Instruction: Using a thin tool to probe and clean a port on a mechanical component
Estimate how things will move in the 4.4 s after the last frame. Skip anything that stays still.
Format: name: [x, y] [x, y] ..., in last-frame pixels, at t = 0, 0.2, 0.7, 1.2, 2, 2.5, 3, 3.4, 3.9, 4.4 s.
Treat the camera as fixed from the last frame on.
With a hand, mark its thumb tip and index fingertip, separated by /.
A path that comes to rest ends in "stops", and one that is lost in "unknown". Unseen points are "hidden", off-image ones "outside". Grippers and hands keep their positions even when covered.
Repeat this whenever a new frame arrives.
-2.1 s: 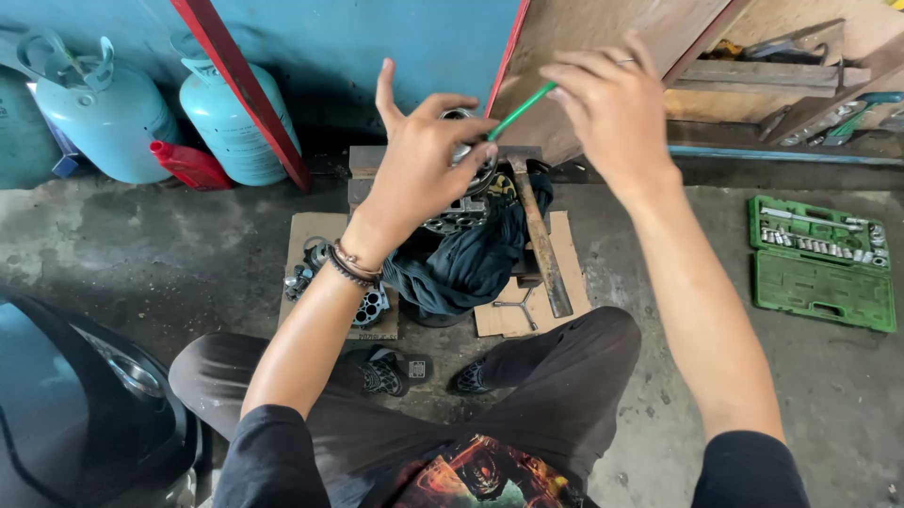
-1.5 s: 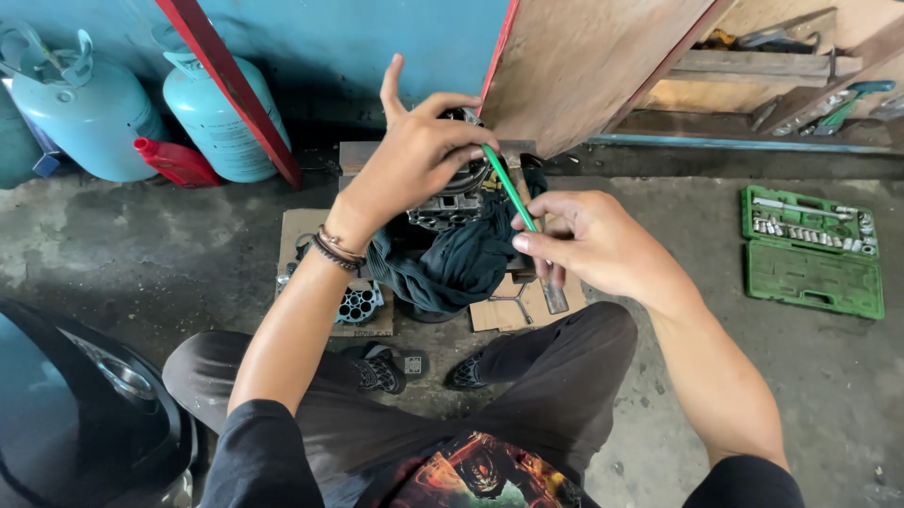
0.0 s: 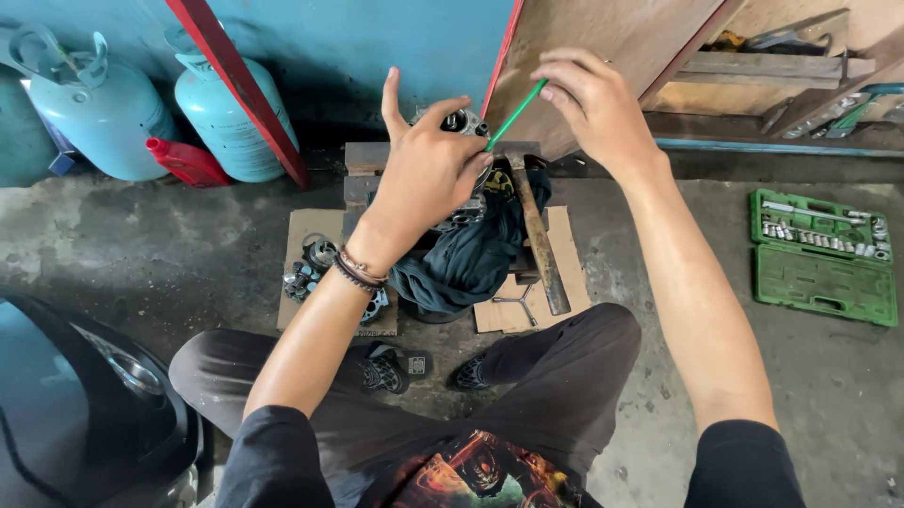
green-handled L-shaped hex key: [517, 114] [529, 105] [530, 180] [520, 199] [532, 110] [517, 199] [504, 202] [540, 135] [541, 115] [524, 199]
left hand: [484, 153]/[481, 152] [490, 141]/[492, 136] [487, 147]/[500, 145] [483, 156]/[500, 152] [491, 137]/[495, 130] [487, 157]/[496, 155] [481, 154]/[491, 154] [492, 154]/[489, 145] [497, 145]/[497, 134] [488, 153]/[499, 149]
right hand: [542, 90]/[538, 77] [569, 73]/[558, 66] [560, 229]/[548, 210] [542, 255]/[528, 239] [575, 97]/[568, 85] [532, 262]/[519, 243] [510, 266]/[497, 239] [584, 135]/[578, 122] [587, 101]/[583, 89] [545, 260]/[540, 233]

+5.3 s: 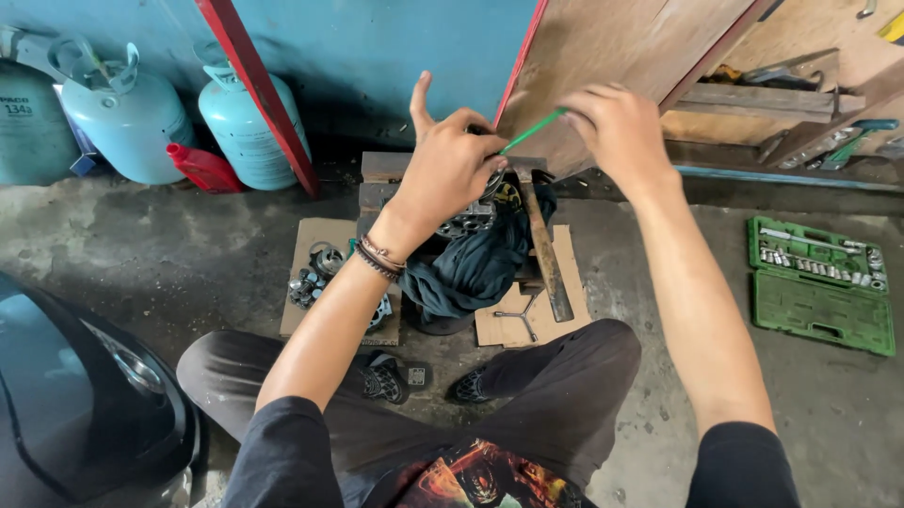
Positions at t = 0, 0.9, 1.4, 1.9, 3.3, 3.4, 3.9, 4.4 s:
green-handled L-shaped hex key: [533, 131] [535, 202] [529, 205] [528, 127] [552, 166] [551, 144] [549, 125] [529, 206]
right hand: [567, 117]/[561, 102] [554, 261]/[549, 248] [555, 263]/[539, 241] [560, 105]/[546, 87] [599, 186]/[597, 179] [587, 144]/[584, 141] [592, 117]/[586, 98] [543, 267]/[536, 257]

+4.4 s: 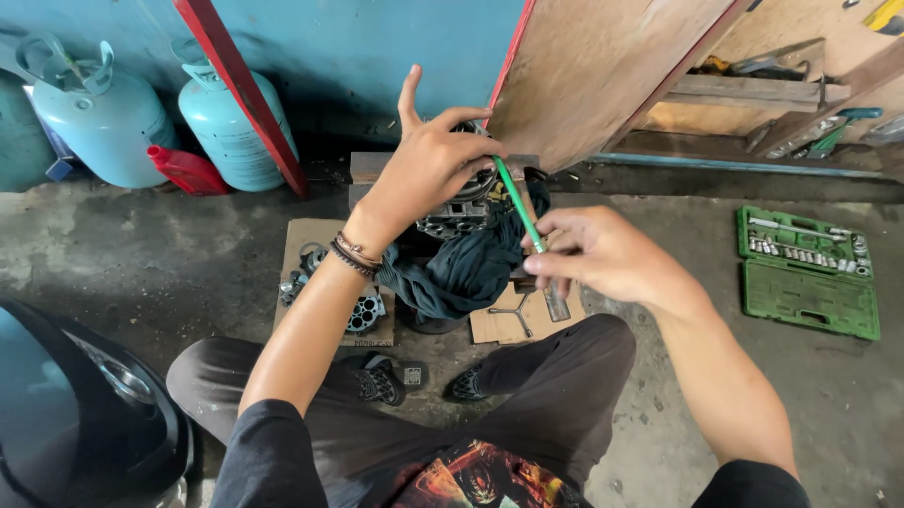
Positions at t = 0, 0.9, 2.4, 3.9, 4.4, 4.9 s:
green-handled L-shaped hex key: [520, 206] [518, 126] [472, 121] [515, 196] [507, 210] [518, 206]
left hand: [489, 162]/[500, 157] [490, 157]/[489, 153] [403, 131]/[417, 127] [487, 162]/[495, 155] stops
right hand: [535, 268]/[528, 258] [552, 107]/[537, 88] [480, 173]/[485, 164] [530, 237]/[511, 194] [509, 256]/[494, 198] [534, 256]/[517, 214]

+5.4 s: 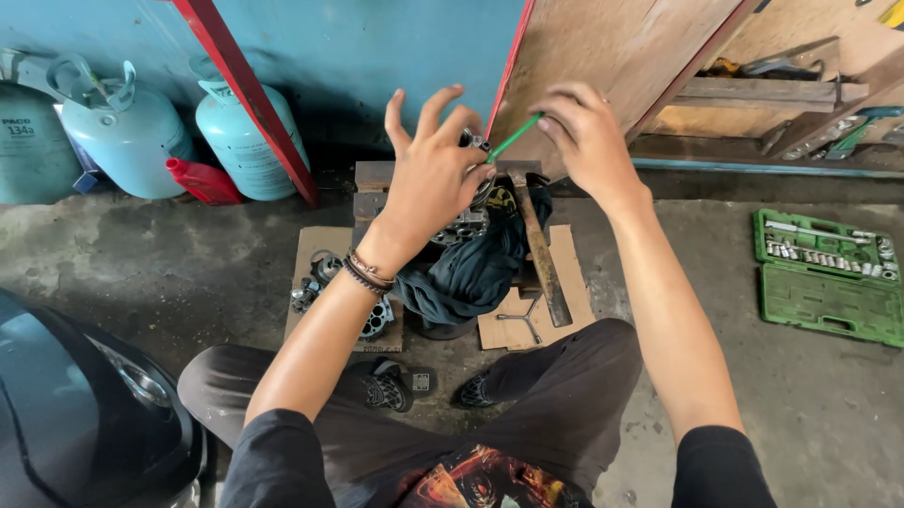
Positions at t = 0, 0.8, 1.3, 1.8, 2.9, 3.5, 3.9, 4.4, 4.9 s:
green-handled L-shaped hex key: [514, 137] [535, 169] [505, 216] [483, 218] [457, 205] [517, 220] [526, 150] [530, 128] [514, 221]
left hand: [491, 168]/[478, 170] [488, 159]/[491, 146] [483, 166]/[493, 162] [474, 166]/[489, 166] [477, 177]/[496, 175] [472, 178]/[496, 171] [484, 168]/[491, 159] [495, 157]/[500, 145] [487, 175]/[498, 170]
right hand: [539, 123]/[531, 110] [575, 198]/[571, 196] [512, 256]/[504, 249] [474, 256]/[470, 252] [434, 225]/[415, 224] [536, 258]/[519, 249] [560, 141]/[558, 134] [559, 109]/[555, 99] [527, 264]/[528, 274]

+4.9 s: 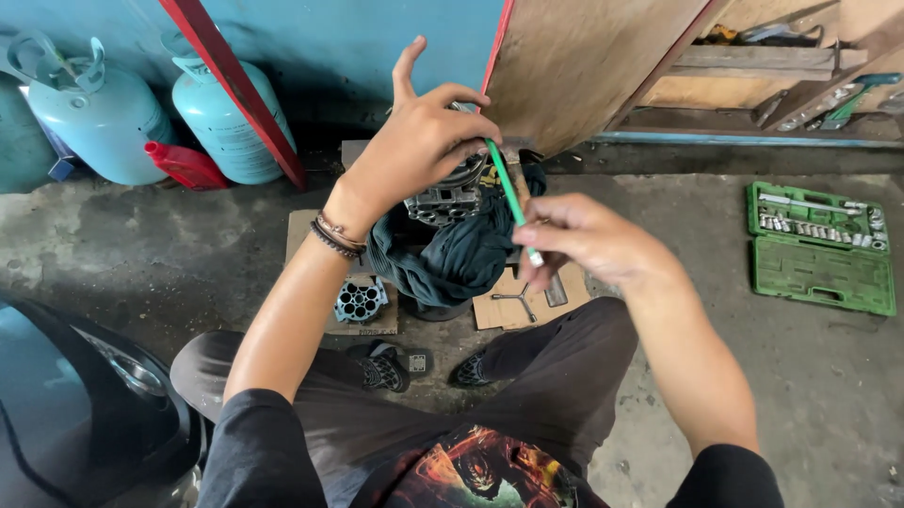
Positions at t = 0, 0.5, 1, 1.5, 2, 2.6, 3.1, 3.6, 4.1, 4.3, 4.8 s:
green-handled L-shaped hex key: [510, 193] [471, 196] [448, 186] [433, 186] [432, 180] [434, 185] [530, 159] [502, 102] [531, 108] [536, 147] [511, 186]
left hand: [481, 146]/[493, 140] [462, 150]/[484, 144] [461, 153]/[483, 143] [462, 155]/[482, 146] [458, 146]/[490, 148] [458, 156]/[484, 153] [479, 149]/[489, 135] [488, 147]/[475, 145] [492, 133]/[489, 136] [484, 142]/[491, 125] [480, 142]/[486, 141]
right hand: [524, 238]/[524, 248] [465, 235]/[462, 242] [433, 214]/[420, 222] [410, 209]/[396, 224] [420, 191]/[395, 202] [405, 207]/[382, 206] [567, 185]/[559, 184] [517, 88]/[507, 61] [564, 105]/[569, 96] [575, 177]/[570, 162] [526, 240]/[507, 222]

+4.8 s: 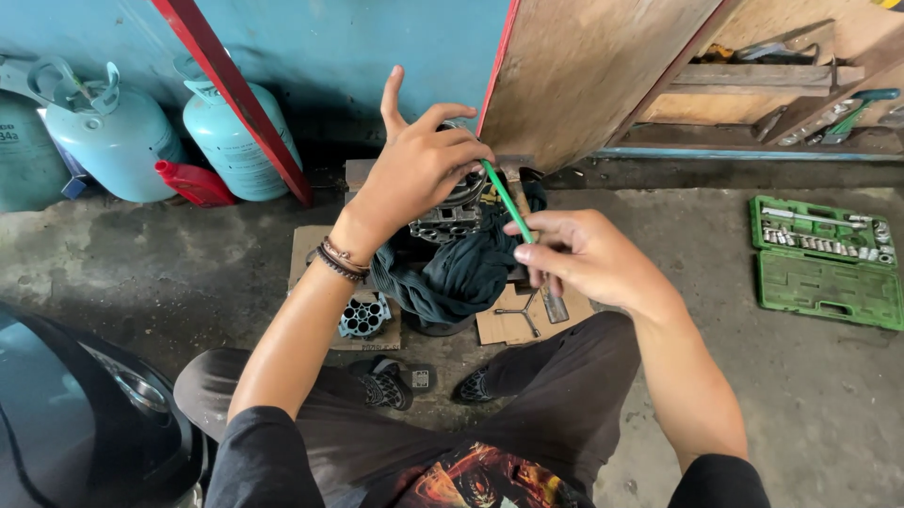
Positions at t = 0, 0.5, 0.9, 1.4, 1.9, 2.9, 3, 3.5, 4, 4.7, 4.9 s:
green-handled L-shaped hex key: [510, 205] [483, 217] [460, 221] [485, 219] [532, 159] [534, 144] [532, 174] [498, 212] [470, 212] [529, 176] [529, 146]
left hand: [480, 163]/[486, 161] [469, 171]/[484, 166] [472, 175]/[486, 165] [452, 171]/[486, 164] [481, 165]/[481, 161] [486, 143]/[486, 131] [490, 154]/[489, 141] [481, 168]/[492, 160] [462, 172]/[484, 163] [480, 169]/[471, 164] [480, 167]/[475, 163]
right hand: [525, 257]/[507, 240] [482, 262]/[473, 249] [441, 263]/[433, 257] [496, 264]/[478, 253] [571, 163]/[562, 160] [581, 166]/[576, 148] [576, 215]/[567, 197] [508, 276]/[486, 250] [457, 268]/[453, 255] [578, 192]/[568, 185] [573, 126]/[568, 130]

